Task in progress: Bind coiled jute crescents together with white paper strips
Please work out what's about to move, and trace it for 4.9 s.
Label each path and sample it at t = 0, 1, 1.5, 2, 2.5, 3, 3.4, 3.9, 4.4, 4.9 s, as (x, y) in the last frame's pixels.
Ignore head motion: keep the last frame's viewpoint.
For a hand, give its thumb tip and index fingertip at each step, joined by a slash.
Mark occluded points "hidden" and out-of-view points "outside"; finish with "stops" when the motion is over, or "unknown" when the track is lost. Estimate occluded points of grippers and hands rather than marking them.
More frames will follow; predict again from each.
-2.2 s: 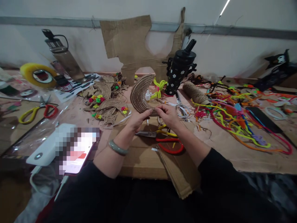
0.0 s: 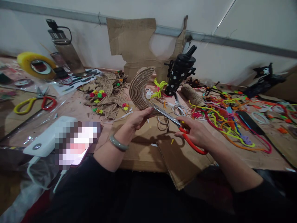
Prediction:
coiled jute crescent: (135, 90) (134, 89) (134, 88) (135, 94) (137, 90) (146, 94) (148, 98) (149, 111) (149, 116) (149, 118)
large scissors with red and yellow handles: (180, 126) (179, 127) (179, 124) (160, 132) (160, 135) stops
left hand: (154, 108)/(154, 107) (152, 107)/(151, 106) (152, 107)/(152, 106) (157, 117)/(158, 114) (153, 107)/(154, 105) (153, 106)/(151, 107) (152, 106)/(149, 107) (156, 109)/(153, 108) (154, 108)/(153, 108) (156, 111)/(154, 111)
right hand: (175, 132)/(174, 120) (172, 131)/(172, 120) (173, 128)/(173, 119) (164, 134)/(159, 128) (156, 108)/(154, 111) (152, 109)/(151, 112) (154, 106)/(154, 112) (155, 105)/(155, 112) (156, 103)/(157, 111) (161, 101)/(161, 107)

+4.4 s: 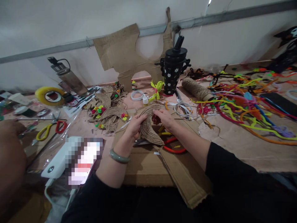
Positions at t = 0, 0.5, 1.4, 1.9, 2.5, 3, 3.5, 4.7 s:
coiled jute crescent: (146, 123) (147, 126) (146, 131) (147, 133) (148, 124) (149, 117) (151, 112) (152, 106)
right hand: (152, 108)/(154, 117) (156, 106)/(158, 111) (153, 108)/(155, 117) (151, 111)/(155, 118) (151, 110)/(155, 118) (151, 109)/(155, 118) (154, 107)/(156, 115) (151, 114)/(151, 115)

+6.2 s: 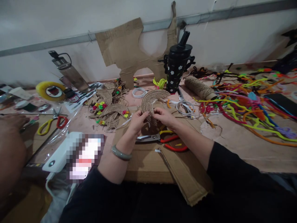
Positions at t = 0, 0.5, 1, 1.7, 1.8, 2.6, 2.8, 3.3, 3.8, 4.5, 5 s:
coiled jute crescent: (148, 100) (140, 97) (139, 95) (138, 98) (136, 99) (142, 108) (142, 112) (144, 123) (147, 126) (148, 132) (148, 133)
left hand: (152, 112)/(150, 112) (145, 108)/(144, 110) (149, 110)/(147, 114) (146, 108)/(144, 111) (144, 107)/(143, 109) (144, 107)/(144, 109) (143, 107)/(143, 109) (148, 110)/(148, 112) (150, 112)/(149, 114) (152, 114)/(152, 115) (153, 114)/(152, 116)
right hand: (151, 116)/(151, 116) (149, 117)/(151, 119) (149, 115)/(152, 119) (148, 118)/(152, 122) (148, 118)/(152, 123) (147, 123)/(153, 126) (148, 117)/(153, 123) (152, 110)/(155, 118) stops

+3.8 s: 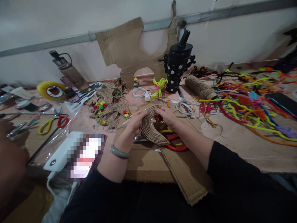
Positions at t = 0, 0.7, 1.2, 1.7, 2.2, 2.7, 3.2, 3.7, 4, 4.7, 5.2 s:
coiled jute crescent: (147, 125) (148, 132) stops

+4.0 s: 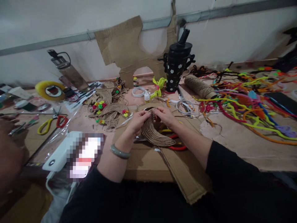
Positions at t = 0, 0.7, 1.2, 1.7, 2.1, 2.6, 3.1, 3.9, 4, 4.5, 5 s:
coiled jute crescent: (149, 132) (149, 132) (148, 131) (148, 131) (148, 130) (149, 130) (149, 129) (150, 127) (150, 127) (150, 126) (149, 124)

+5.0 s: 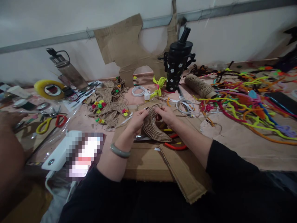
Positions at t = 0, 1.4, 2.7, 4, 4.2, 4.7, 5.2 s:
coiled jute crescent: (149, 124) (151, 118) (153, 114) (154, 111) (154, 110) (154, 108) (155, 106)

